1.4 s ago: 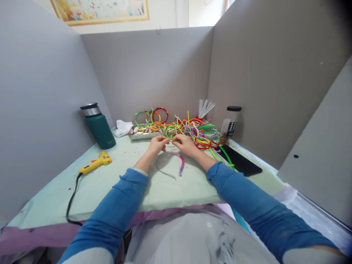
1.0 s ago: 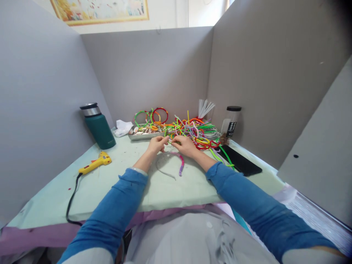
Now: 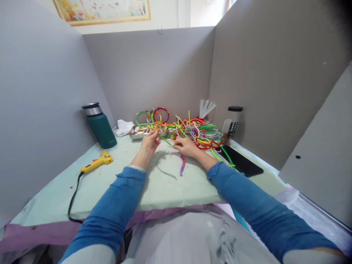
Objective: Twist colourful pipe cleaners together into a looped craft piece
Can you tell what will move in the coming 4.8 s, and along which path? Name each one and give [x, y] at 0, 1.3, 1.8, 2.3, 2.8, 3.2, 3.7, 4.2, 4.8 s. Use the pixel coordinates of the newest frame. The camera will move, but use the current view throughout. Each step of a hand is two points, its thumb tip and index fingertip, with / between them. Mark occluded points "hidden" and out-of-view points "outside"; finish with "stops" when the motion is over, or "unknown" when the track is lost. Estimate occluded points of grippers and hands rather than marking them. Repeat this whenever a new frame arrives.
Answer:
light green pipe cleaner: [166, 141] [161, 137] [162, 138] [169, 136] [169, 138] [167, 139] [161, 141] [158, 142] [154, 145]
left hand: [160, 131]/[157, 131] [145, 129]/[144, 130] [145, 131]/[144, 131] [168, 137]/[170, 134] [170, 141]/[171, 140] [170, 141]/[172, 142] [170, 142]/[171, 144] [169, 140]/[170, 143] [170, 143]/[170, 144]
right hand: [175, 147]/[175, 149] [176, 142]/[175, 145] [178, 137]/[179, 143] [175, 138]/[176, 144] [176, 139]/[175, 143] [174, 141]/[174, 144] [175, 139]/[174, 144] [174, 144]/[175, 146] [175, 139]/[173, 140]

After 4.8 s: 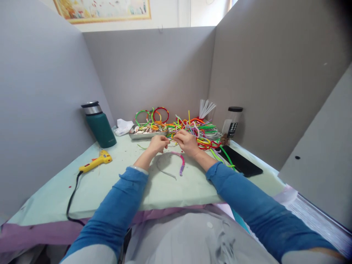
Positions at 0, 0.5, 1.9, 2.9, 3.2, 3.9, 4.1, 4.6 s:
light green pipe cleaner: [154, 144] [156, 144] [159, 142] [158, 140] [158, 140] [160, 140] [165, 141] [167, 141]

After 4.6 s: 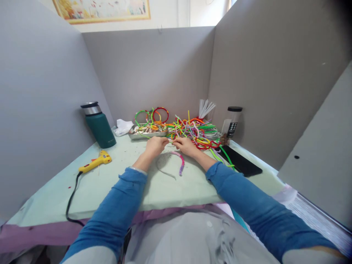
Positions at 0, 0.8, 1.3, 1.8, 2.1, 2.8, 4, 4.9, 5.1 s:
light green pipe cleaner: [167, 141] [168, 136] [171, 135] [172, 133] [164, 139] [164, 135] [159, 118] [158, 121] [162, 121]
left hand: [169, 142]/[168, 142] [160, 139]/[159, 141] [156, 137]/[155, 140] [153, 138]/[150, 143] [169, 154]/[167, 153] [172, 151]/[172, 152] [177, 147]/[172, 149] [176, 148]/[174, 150] [174, 149]/[172, 150]
right hand: [174, 144]/[173, 147] [189, 134]/[188, 136] [195, 133]/[193, 134] [193, 133]/[191, 135] [177, 145]/[177, 144] [174, 146]/[175, 146] stops

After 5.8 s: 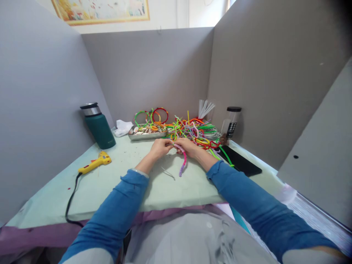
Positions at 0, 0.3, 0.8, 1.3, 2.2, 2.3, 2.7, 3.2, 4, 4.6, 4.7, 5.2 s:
light green pipe cleaner: [171, 131] [171, 134] [169, 135] [167, 137] [166, 137] [164, 138] [149, 142] [145, 153] [145, 153] [145, 153] [145, 153] [151, 154]

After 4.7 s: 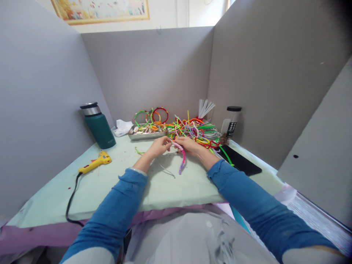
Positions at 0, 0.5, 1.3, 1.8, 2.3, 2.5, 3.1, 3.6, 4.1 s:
headband partly wrapped in pink and purple pipe cleaners: [180, 147] [181, 143] [180, 140] [175, 142] [180, 150] stops
light green pipe cleaner: [145, 153] [151, 154] [157, 156] [158, 157] [151, 157] stops
left hand: [172, 145]/[172, 144] [172, 140]/[170, 145] [171, 142]/[170, 146] [169, 145]/[166, 147] [173, 145]/[171, 150] stops

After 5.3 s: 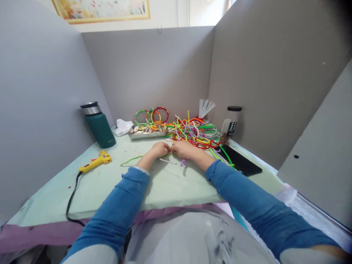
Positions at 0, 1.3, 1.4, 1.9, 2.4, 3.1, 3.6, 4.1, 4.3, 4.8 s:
headband partly wrapped in pink and purple pipe cleaners: [181, 156] [182, 151] [182, 151] [182, 150] [183, 149] [186, 149] [172, 134] [175, 132] [180, 139] [186, 150]
light green pipe cleaner: [141, 157] [146, 159] [146, 159] [150, 160] [152, 160] [157, 157] [154, 150] [155, 150] [155, 154] [159, 155]
left hand: [168, 154]/[170, 153] [172, 146]/[173, 147] [172, 147]/[173, 147] [172, 147]/[173, 146] [173, 145]/[173, 146] [176, 145]/[173, 146] [164, 130]/[163, 135] [164, 131]/[164, 136] [171, 138]/[168, 143] [176, 145]/[171, 148]
right hand: [174, 152]/[171, 153] [173, 145]/[177, 148] [174, 146]/[178, 148] [173, 144]/[178, 147] [173, 142]/[177, 147] [173, 142]/[177, 144] [177, 156]/[176, 155] [183, 139]/[182, 139] [185, 131]/[184, 132] [173, 145]/[172, 147]

